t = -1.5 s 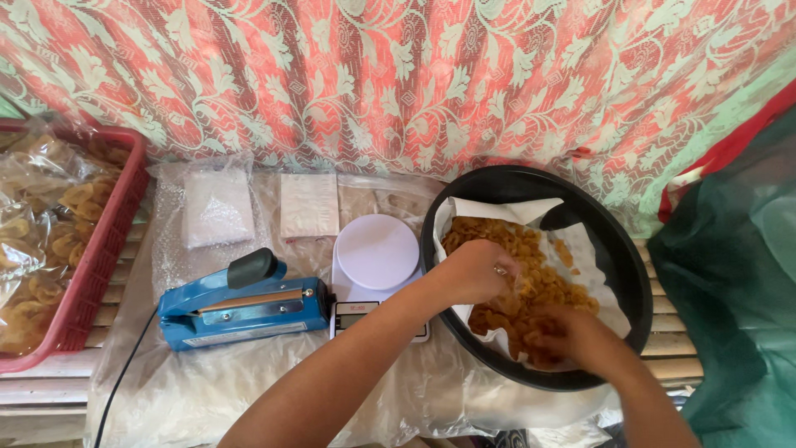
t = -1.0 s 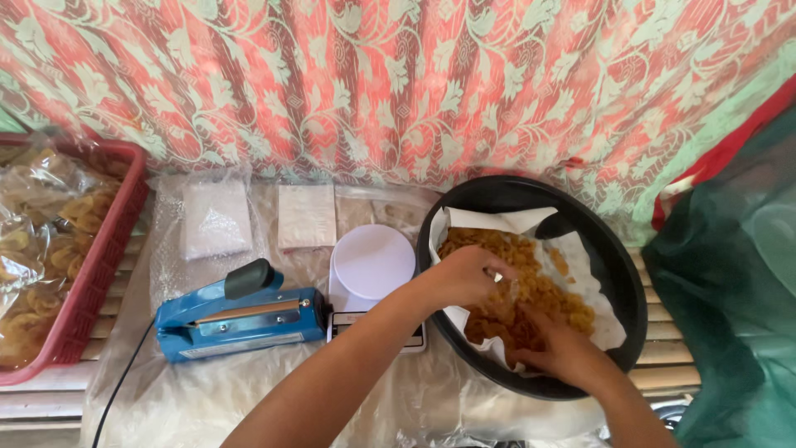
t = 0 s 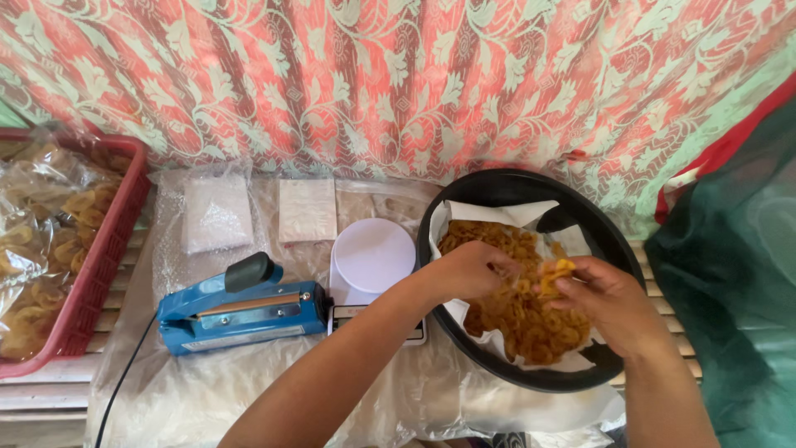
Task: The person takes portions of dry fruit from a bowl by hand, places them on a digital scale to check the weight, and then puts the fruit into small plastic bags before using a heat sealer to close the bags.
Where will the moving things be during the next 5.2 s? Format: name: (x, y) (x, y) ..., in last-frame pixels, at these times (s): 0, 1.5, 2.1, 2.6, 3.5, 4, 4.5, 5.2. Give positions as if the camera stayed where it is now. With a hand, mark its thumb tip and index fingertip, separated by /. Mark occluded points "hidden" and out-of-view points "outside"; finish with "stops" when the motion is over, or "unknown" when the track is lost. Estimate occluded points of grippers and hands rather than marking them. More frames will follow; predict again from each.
small clear plastic bag of dried fruit: (504, 299) (500, 289) (494, 288) (458, 233) (379, 252) stops
left hand: (498, 285)/(518, 275) (489, 280)/(514, 263) (492, 269)/(508, 264) (432, 215)/(449, 210) (338, 315)/(360, 287) (344, 321)/(364, 290) (401, 390)/(424, 357) (346, 368)/(363, 339)
right hand: (563, 283)/(553, 270) (550, 289)/(552, 247) (519, 289)/(502, 268) (480, 237)/(485, 232) (574, 262)/(573, 244) (474, 303)/(467, 282) (502, 303)/(497, 279) (397, 303)/(386, 285)

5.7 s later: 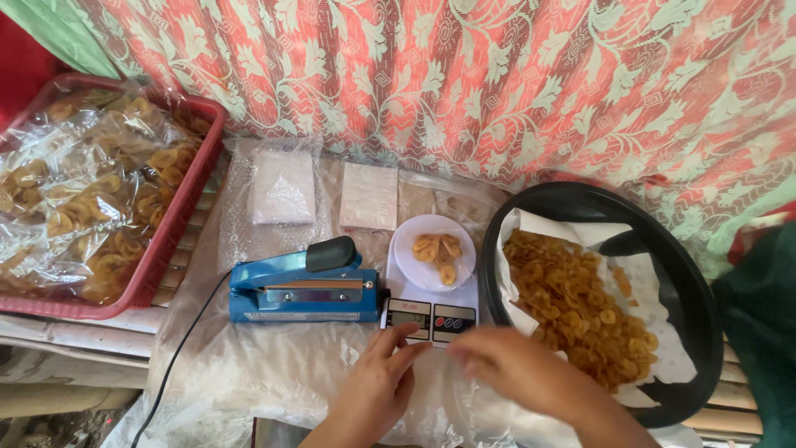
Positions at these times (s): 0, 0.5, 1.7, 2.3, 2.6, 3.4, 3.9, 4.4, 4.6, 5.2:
small clear plastic bag of dried fruit: (437, 251) (437, 251) (445, 335) (439, 362) (451, 325) (443, 318) (421, 337) (416, 344) (390, 346) (320, 292)
left hand: (406, 370)/(425, 345) (379, 366)/(399, 340) (401, 320)/(412, 309) (430, 364)/(420, 356) (412, 349)/(410, 341) (429, 299)/(423, 238) (394, 306)/(417, 309) (391, 316)/(402, 308) (361, 319)/(374, 319) (278, 324)/(298, 319)
right hand: (468, 370)/(453, 351) (490, 311)/(478, 289) (503, 324)/(492, 313) (488, 391)/(488, 364) (482, 371)/(495, 358) (486, 299)/(487, 287) (472, 308)/(452, 296) (450, 309)/(436, 302) (423, 322)/(412, 312) (339, 252)/(330, 236)

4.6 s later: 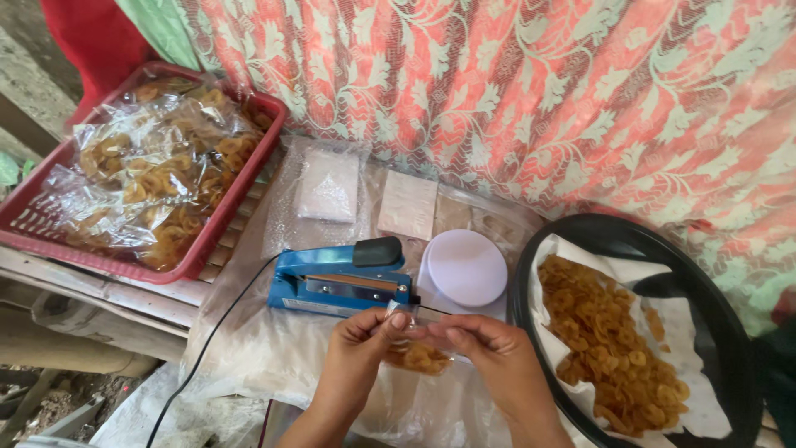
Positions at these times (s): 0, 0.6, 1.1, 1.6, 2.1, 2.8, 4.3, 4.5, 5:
small clear plastic bag of dried fruit: (417, 351) (348, 289) (342, 280) (345, 283) (343, 282) (346, 281) (350, 252) stops
left hand: (398, 318)/(409, 320) (315, 312)/(333, 310) (335, 286)/(347, 293) (331, 284)/(345, 292) (337, 288)/(349, 294) (332, 289)/(344, 294) (334, 292)/(346, 300) (322, 294)/(335, 306) (348, 292)/(359, 302)
right hand: (456, 330)/(446, 320) (381, 252)/(374, 235) (372, 300)/(355, 288) (379, 295)/(364, 286) (385, 298)/(365, 288) (406, 257)/(394, 239) (379, 277)/(377, 261) stops

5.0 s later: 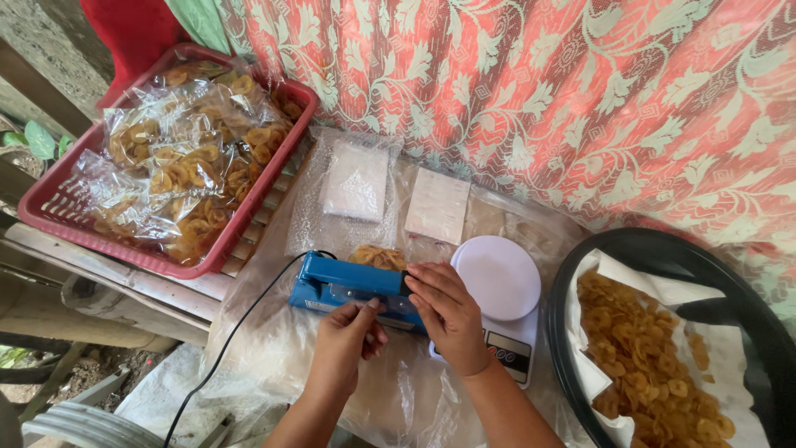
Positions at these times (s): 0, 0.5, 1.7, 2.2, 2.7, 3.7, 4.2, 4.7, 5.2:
small clear plastic bag of dried fruit: (378, 259) (378, 258) (380, 260) (381, 261) (380, 259) (376, 259) (447, 342) (429, 385) (365, 390)
left hand: (372, 302)/(383, 312) (375, 303)/(384, 315) (381, 297)/(389, 309) (379, 298)/(388, 309) (380, 297)/(388, 310) (380, 298)/(388, 309) (454, 351)/(465, 361) (416, 387)/(421, 359) (340, 362)/(352, 360)
right hand: (411, 296)/(407, 278) (414, 298)/(410, 277) (416, 304)/(411, 282) (415, 298)/(412, 280) (414, 299)/(411, 280) (410, 297)/(409, 275) (451, 366)/(457, 315) (430, 381)/(425, 357) (390, 381)/(382, 359)

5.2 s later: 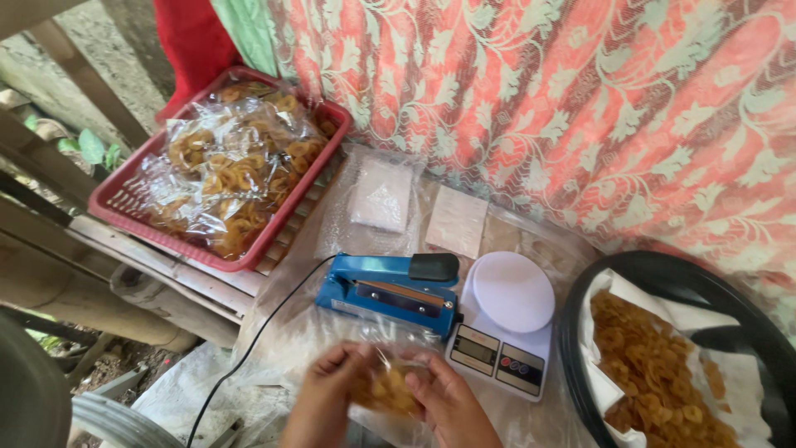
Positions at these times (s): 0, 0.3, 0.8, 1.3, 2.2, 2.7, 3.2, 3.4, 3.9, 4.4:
small clear plastic bag of dried fruit: (388, 383) (236, 168) (241, 163) stops
small clear plastic bag: hidden hidden hidden hidden (552, 355) (553, 366) (565, 356) (567, 356) (531, 345) (589, 358)
left hand: (367, 352)/(378, 352) (211, 165)/(201, 165) (259, 187)/(236, 160) (323, 314)/(328, 296) (532, 356)/(525, 362) (534, 357)/(530, 353) (540, 366)/(542, 360) (533, 367)/(541, 364) (504, 367)/(502, 364) (554, 374)/(586, 373)
right hand: (413, 375)/(405, 355) (417, 385)/(412, 355) (472, 275)/(465, 261) (465, 259)/(459, 258) (611, 381)/(643, 365) (571, 395)/(584, 373) (623, 377)/(644, 361) (641, 359)/(641, 336) (621, 375)/(618, 339) (655, 406)/(653, 371)

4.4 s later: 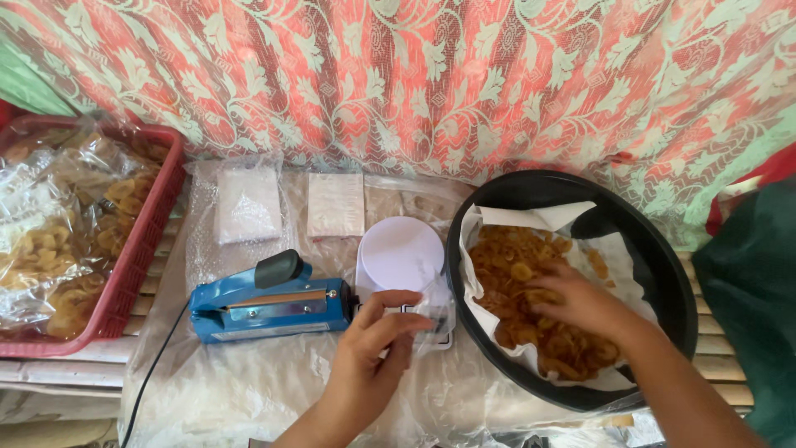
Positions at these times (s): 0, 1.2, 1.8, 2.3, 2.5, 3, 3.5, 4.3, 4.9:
small clear plastic bag: (429, 311) (530, 265) (535, 282) (533, 289) (534, 286) (539, 288) (544, 289) (540, 261) (523, 267)
handful of dried fruit chips: hidden hidden (581, 302) (558, 302) (563, 293) (567, 297) (563, 285) (536, 259) (519, 268)
left hand: (405, 338)/(427, 327) (505, 287)/(521, 253) (506, 294)/(526, 279) (539, 308)/(549, 274) (539, 308)/(541, 265) (544, 306)/(552, 275) (551, 306)/(552, 272) (535, 277)/(534, 235) (521, 276)/(511, 237)
right hand: (535, 312)/(529, 281) (539, 351)/(525, 301) (583, 306)/(575, 281) (571, 292)/(560, 276) (573, 288)/(561, 270) (571, 285)/(560, 278) (554, 276)/(563, 267) (571, 279)/(575, 262) (551, 293)/(554, 262)

